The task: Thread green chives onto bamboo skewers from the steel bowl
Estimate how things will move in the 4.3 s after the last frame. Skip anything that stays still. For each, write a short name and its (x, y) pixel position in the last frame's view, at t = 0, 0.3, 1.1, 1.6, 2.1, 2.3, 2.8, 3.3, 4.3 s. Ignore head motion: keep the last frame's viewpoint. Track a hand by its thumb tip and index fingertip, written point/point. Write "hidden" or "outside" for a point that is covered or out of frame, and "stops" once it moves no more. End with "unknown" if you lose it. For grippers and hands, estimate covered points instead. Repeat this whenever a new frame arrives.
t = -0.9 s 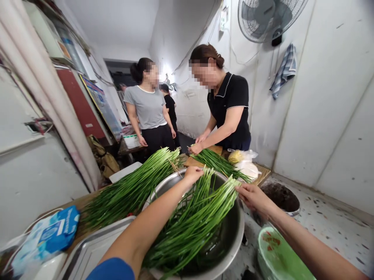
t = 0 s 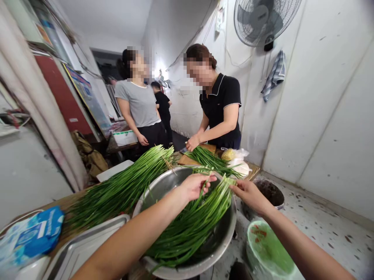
bamboo skewer threaded with green chives: (202, 216) (214, 224) (208, 222) (207, 226) (209, 224) (209, 224) (206, 229) (208, 224) (205, 224)
green chive stalk: (198, 201) (203, 209) (197, 200) (198, 208) (198, 207) (198, 208) hidden hidden hidden
green chive stalk: hidden hidden hidden hidden hidden hidden hidden (182, 202) (186, 215)
left hand: (212, 175)/(214, 174) (218, 181)/(223, 181) (211, 174)/(213, 170) (212, 177)/(214, 173) (215, 179)/(216, 176) (219, 182)/(219, 180) (192, 174)/(195, 173) (194, 183)/(194, 183) (208, 178)/(209, 175)
right hand: (229, 185)/(233, 193) (250, 201)/(244, 200) (238, 193)/(240, 201) (237, 194)/(245, 205) (239, 197)/(247, 207) (239, 198)/(243, 207) (246, 206)/(241, 200) (245, 201)/(246, 209) (230, 192)/(235, 201)

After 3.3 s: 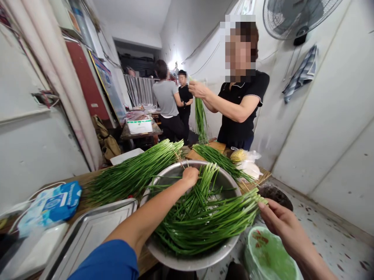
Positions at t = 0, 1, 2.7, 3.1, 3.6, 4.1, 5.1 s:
green chive stalk: (188, 194) (195, 209) (190, 193) (198, 201) (203, 204) (204, 204) hidden
left hand: (202, 178)/(201, 178) (220, 175)/(221, 172) (198, 166)/(198, 164) (218, 178)/(222, 171) (224, 176)/(227, 173) (226, 177)/(229, 174) (214, 183)/(219, 182)
right hand: (258, 205)/(257, 213) (243, 192)/(247, 203) (249, 200)/(245, 202) (244, 194)/(246, 204) (246, 195)/(244, 203) (247, 196)/(246, 204) (253, 212)/(247, 212)

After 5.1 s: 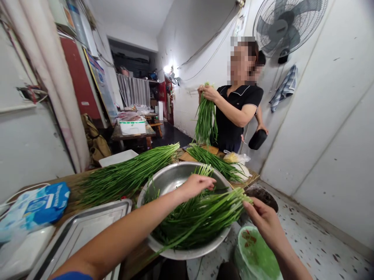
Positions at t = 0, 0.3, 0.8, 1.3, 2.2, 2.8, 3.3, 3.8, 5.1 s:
bamboo skewer threaded with green chives: (209, 215) (210, 213) (210, 209) (208, 206) (209, 208) stops
green chive stalk: hidden (194, 194) (195, 190) (190, 194) (175, 192) (174, 192) (174, 192) hidden hidden
left hand: (210, 181)/(214, 181) (208, 173)/(207, 173) (213, 171)/(213, 171) (221, 173)/(223, 171) (222, 174)/(225, 172) (223, 176)/(226, 173) (226, 179)/(228, 178) (207, 172)/(207, 172) (226, 174)/(225, 167)
right hand: (243, 204)/(239, 205) (246, 204)/(242, 205) (243, 195)/(242, 202) (237, 187)/(237, 195) (239, 189)/(238, 196) (240, 190)/(240, 199) (240, 190)/(240, 199) (247, 201)/(245, 208) (242, 190)/(240, 197)

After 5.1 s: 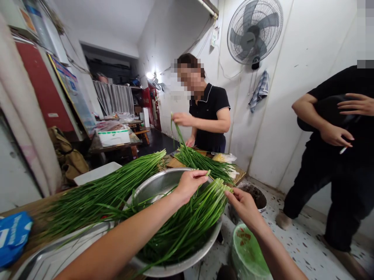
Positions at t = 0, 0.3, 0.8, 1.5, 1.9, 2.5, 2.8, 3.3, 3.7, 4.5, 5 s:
green chive stalk: hidden hidden hidden hidden hidden hidden hidden hidden (169, 192) (181, 193) (187, 201)
left hand: (210, 178)/(209, 171) (210, 178)/(210, 171) (209, 179)/(212, 171) (209, 178)/(212, 179) (210, 178)/(212, 176) (210, 179)/(212, 177) (210, 181)/(213, 181) (213, 186)/(214, 185) (179, 172)/(180, 172) (197, 173)/(202, 166) (206, 177)/(211, 179)
right hand: (226, 192)/(225, 199) (226, 193)/(224, 199) (226, 192)/(226, 200) (225, 193)/(226, 201) (226, 193)/(226, 202) (226, 194)/(227, 202) (226, 194)/(230, 204) (225, 197)/(227, 205) (230, 199)/(231, 207) (224, 193)/(228, 203) (226, 195)/(227, 204)

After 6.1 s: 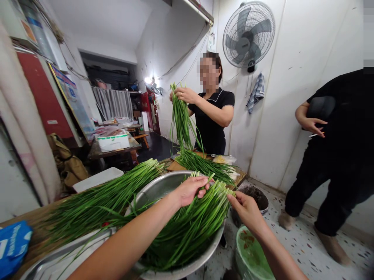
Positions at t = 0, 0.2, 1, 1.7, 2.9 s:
bamboo skewer threaded with green chives: (198, 219) (197, 219) (199, 218) (196, 216) (181, 215)
left hand: (209, 179)/(213, 183) (208, 179)/(213, 182) (212, 183)/(213, 187) (216, 185)/(219, 186) (188, 169)/(192, 170)
right hand: (228, 196)/(231, 205) (228, 195)/(231, 205) (227, 195)/(231, 205) (224, 189)/(224, 197) (210, 180)/(208, 187)

